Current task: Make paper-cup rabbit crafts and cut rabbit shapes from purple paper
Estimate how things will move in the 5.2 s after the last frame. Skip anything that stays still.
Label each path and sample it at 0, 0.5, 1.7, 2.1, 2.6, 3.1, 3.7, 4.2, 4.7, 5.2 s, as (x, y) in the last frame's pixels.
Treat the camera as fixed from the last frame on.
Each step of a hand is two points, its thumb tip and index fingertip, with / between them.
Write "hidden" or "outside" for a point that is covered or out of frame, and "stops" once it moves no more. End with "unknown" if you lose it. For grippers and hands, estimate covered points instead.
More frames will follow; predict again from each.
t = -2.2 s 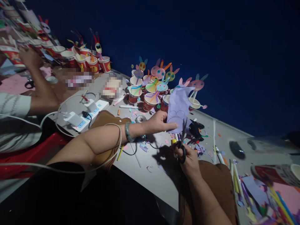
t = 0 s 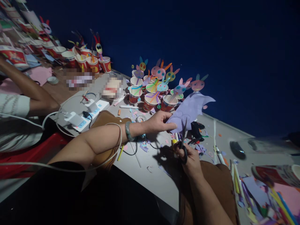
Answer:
purple paper sheet: (189, 111) (190, 110) (194, 112) (195, 114) (196, 115) (198, 118) (197, 120) (197, 122) (197, 125) (198, 127)

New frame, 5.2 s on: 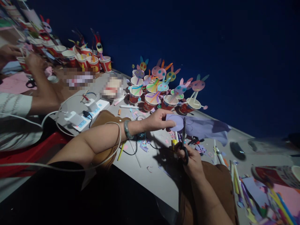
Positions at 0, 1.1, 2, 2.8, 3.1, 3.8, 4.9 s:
purple paper sheet: (199, 128) (199, 134) (196, 137) (193, 140) (193, 140) (194, 140) (192, 144)
left hand: (181, 126)/(174, 123) (182, 126)/(174, 124) (181, 127)/(172, 126) (181, 129)/(173, 127) (181, 128)/(172, 127) (178, 128)/(173, 127) (178, 129)/(171, 130)
right hand: (177, 148)/(178, 154) (178, 149)/(179, 155) (178, 149)/(178, 155) (176, 148)/(178, 151) (176, 148)/(177, 152) (177, 149)/(176, 151) (175, 149)/(174, 147)

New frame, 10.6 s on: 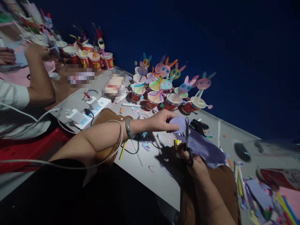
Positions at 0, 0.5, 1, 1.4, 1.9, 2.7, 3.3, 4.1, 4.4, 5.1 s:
right hand: (179, 149)/(176, 151) (179, 150)/(176, 151) (178, 149)/(178, 152) (179, 149)/(180, 156) (179, 150)/(179, 155) (179, 150)/(180, 156) stops

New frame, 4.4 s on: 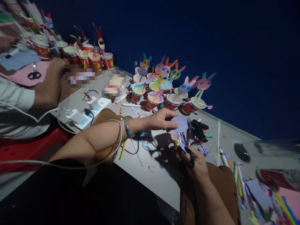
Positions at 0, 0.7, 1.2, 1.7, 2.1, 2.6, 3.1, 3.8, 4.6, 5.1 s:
black scissors: (188, 144) (188, 144) (187, 144) (187, 144) (186, 144) (188, 142) (188, 142) (197, 141) (197, 147) (196, 144)
purple oval paper cutout: (180, 124) (180, 126) (179, 126) (178, 127) (178, 126) (177, 124) (176, 126) (170, 121) (160, 119) (166, 123)
left hand: (181, 127)/(175, 127) (180, 128)/(173, 129) (179, 127)/(173, 128) (178, 128)/(173, 129) (177, 127)/(173, 128) (176, 125)/(176, 126) (177, 127)/(172, 128) (168, 122)/(167, 120) (158, 120)/(161, 116) (166, 122)/(165, 123)
right hand: (182, 152)/(183, 157) (181, 151)/(182, 157) (181, 152)/(180, 155) (180, 151)/(181, 156) (180, 151)/(180, 155) (181, 151)/(182, 155) (180, 150)/(182, 156) (185, 147)/(186, 155) (183, 158)/(181, 155) (182, 150)/(180, 151)

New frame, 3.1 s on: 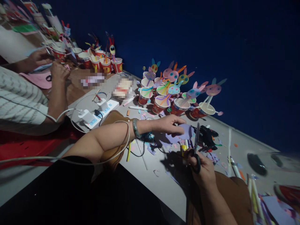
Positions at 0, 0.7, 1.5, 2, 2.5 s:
black scissors: (195, 148) (206, 148) (205, 154) (205, 151) (205, 150)
purple oval paper cutout: (184, 131) (177, 126) (166, 123) (173, 127) (153, 148)
left hand: (184, 133)/(179, 133) (175, 127)/(174, 124) (164, 124)/(168, 120) (173, 127)/(172, 127) (156, 146)/(162, 141)
right hand: (187, 156)/(190, 162) (193, 154)/(193, 161) (191, 164)/(188, 162) (190, 156)/(188, 158) (192, 152)/(188, 157)

